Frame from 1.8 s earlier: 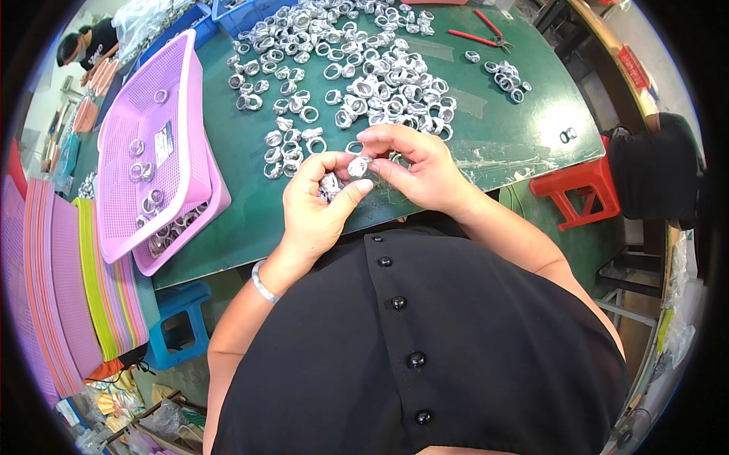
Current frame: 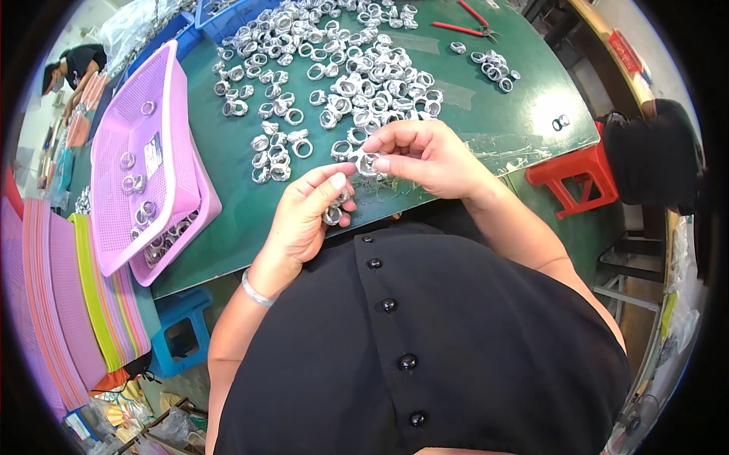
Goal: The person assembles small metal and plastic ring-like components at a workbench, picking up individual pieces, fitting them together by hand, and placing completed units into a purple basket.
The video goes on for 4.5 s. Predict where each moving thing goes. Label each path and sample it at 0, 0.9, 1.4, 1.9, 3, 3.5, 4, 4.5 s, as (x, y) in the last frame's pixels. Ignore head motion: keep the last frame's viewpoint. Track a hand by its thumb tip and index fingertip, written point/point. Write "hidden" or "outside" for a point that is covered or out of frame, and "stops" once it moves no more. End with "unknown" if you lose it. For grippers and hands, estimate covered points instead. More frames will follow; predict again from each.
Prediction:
bunch of silver rings: (335, 209) (323, 187) (330, 204) (257, 226) (152, 102) stops
silver metal ring: (369, 165) (349, 170) (326, 173) (235, 194) hidden hidden hidden hidden
silver metal ring: hidden hidden hidden (382, 118) (349, 170) (326, 173) (309, 199) (319, 195)
silver metal ring: (342, 150) (342, 150) (342, 150) (342, 150) (342, 150) (342, 150) (334, 149) (327, 167)
left hand: (338, 176)/(349, 171) (346, 182)/(343, 153) (320, 173)/(342, 158) (198, 192)/(252, 159) (334, 165)/(348, 164) (308, 167)/(336, 167) (306, 169)/(318, 167) (315, 168)/(331, 155)
right hand: (380, 165)/(368, 154) (362, 180)/(357, 168) (365, 174)/(358, 155) (391, 127)/(384, 116) (358, 166)/(355, 159) (364, 145)/(356, 137) (348, 162)/(342, 149) (344, 177)/(328, 146)

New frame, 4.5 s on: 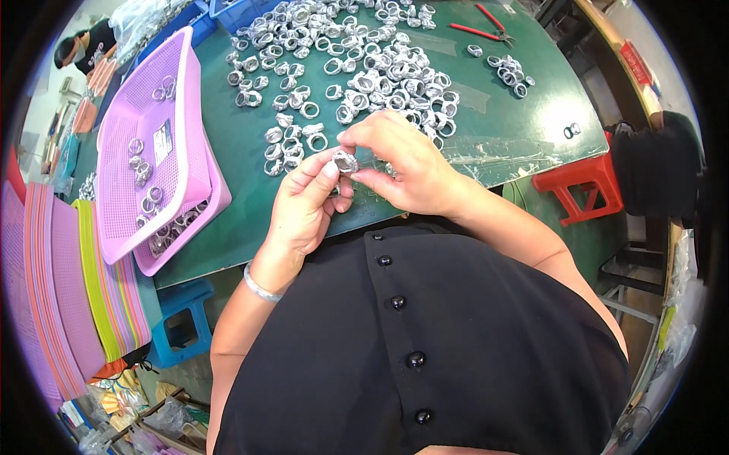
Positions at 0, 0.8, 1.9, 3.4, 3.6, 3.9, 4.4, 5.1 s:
silver metal ring: (334, 190) (326, 190) (329, 193) (316, 196) hidden hidden hidden hidden
silver metal ring: (344, 163) (325, 167) hidden hidden hidden hidden hidden hidden
silver metal ring: hidden (374, 133) (348, 153) (322, 165) hidden hidden hidden hidden
left hand: (331, 163)/(347, 151) (320, 164)/(340, 149) (332, 157)/(341, 161) (308, 158)/(339, 143) (321, 141)/(333, 130) (127, 140)/(117, 134) (320, 156)/(303, 147) (309, 143)/(300, 116)
right hand: (360, 173)/(347, 141) (387, 142)/(383, 127) (357, 167)/(350, 141) (385, 126)/(371, 104) (395, 103)/(372, 76) (381, 101)/(352, 83) (409, 116)/(376, 81) (374, 161)/(353, 124)

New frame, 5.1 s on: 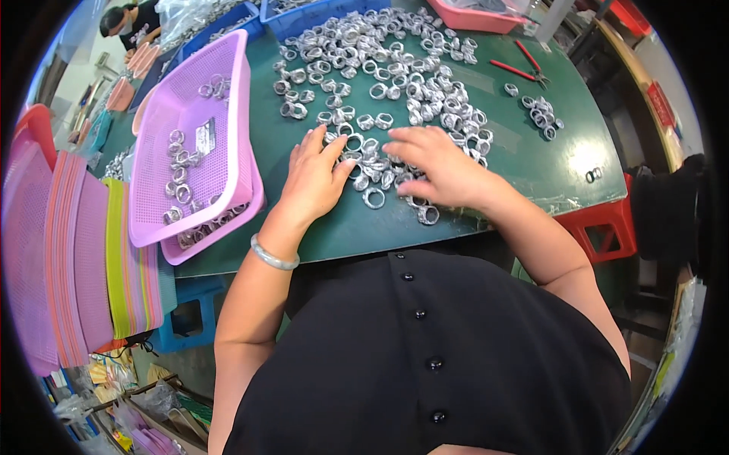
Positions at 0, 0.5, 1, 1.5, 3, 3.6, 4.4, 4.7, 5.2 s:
silver metal ring: hidden hidden (360, 164) (361, 171) (341, 206) (361, 217) (348, 206) (345, 211) (335, 214)
silver metal ring: hidden hidden hidden hidden hidden (374, 186) (371, 197) (342, 193) (323, 218)
left hand: (346, 162)/(340, 135) (343, 193)/(337, 162) (349, 180)/(351, 155) (346, 176)/(356, 168) (333, 180)/(352, 182) (366, 190)/(380, 187) (373, 207)/(370, 178) (342, 192)/(348, 176) (321, 183)/(334, 185)
right hand: (407, 188)/(392, 150) (385, 155)/(381, 142) (372, 175)/(366, 169) (372, 177)/(365, 172) (396, 186)/(394, 171) (390, 181)/(380, 175) (392, 201)/(374, 182) (398, 183)/(385, 165) (378, 209)/(378, 188)

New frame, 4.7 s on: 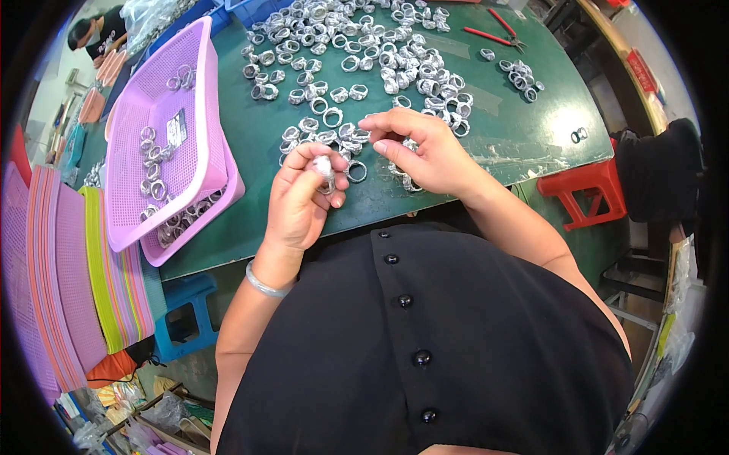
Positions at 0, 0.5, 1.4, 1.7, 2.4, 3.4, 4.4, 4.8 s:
silver metal ring: (327, 185) (317, 191) (325, 196) (326, 194) (334, 195) (340, 205) stops
silver metal ring: (322, 167) (304, 196) hidden hidden hidden hidden hidden hidden
silver metal ring: (357, 172) (354, 169) (333, 162) (310, 174) hidden hidden hidden hidden
left hand: (322, 166)/(327, 149) (300, 160)/(313, 161) (319, 156)/(342, 157) (301, 165)/(333, 153) (334, 149)/(346, 155) (325, 152)/(350, 175) (330, 152)/(354, 165) (327, 153)/(349, 165)
right hand: (380, 151)/(365, 134) (361, 182)/(360, 160) (374, 159)/(364, 132) (376, 138)/(368, 126) (365, 164)/(351, 130) (362, 150)/(353, 140) (364, 143)/(355, 144) (364, 154)/(351, 147)

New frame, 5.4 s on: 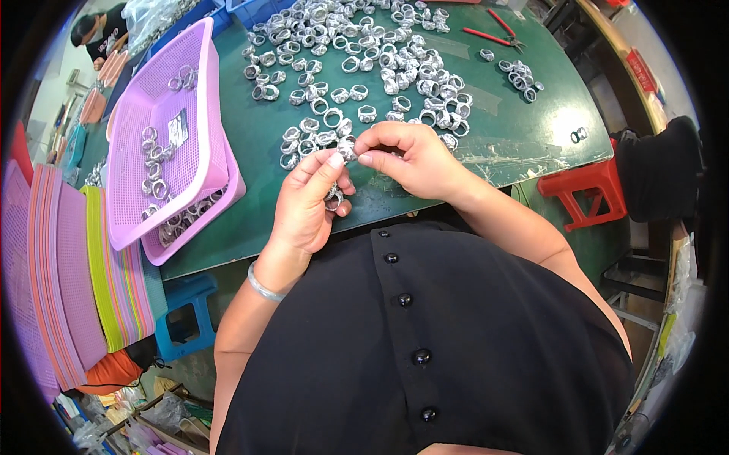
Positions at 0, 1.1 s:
silver metal ring: (334, 200) (323, 222)
silver metal ring: (347, 149) (335, 178)
left hand: (330, 156)/(342, 159) (313, 172)/(341, 172)
right hand: (365, 159)/(359, 151) (382, 133)/(377, 123)

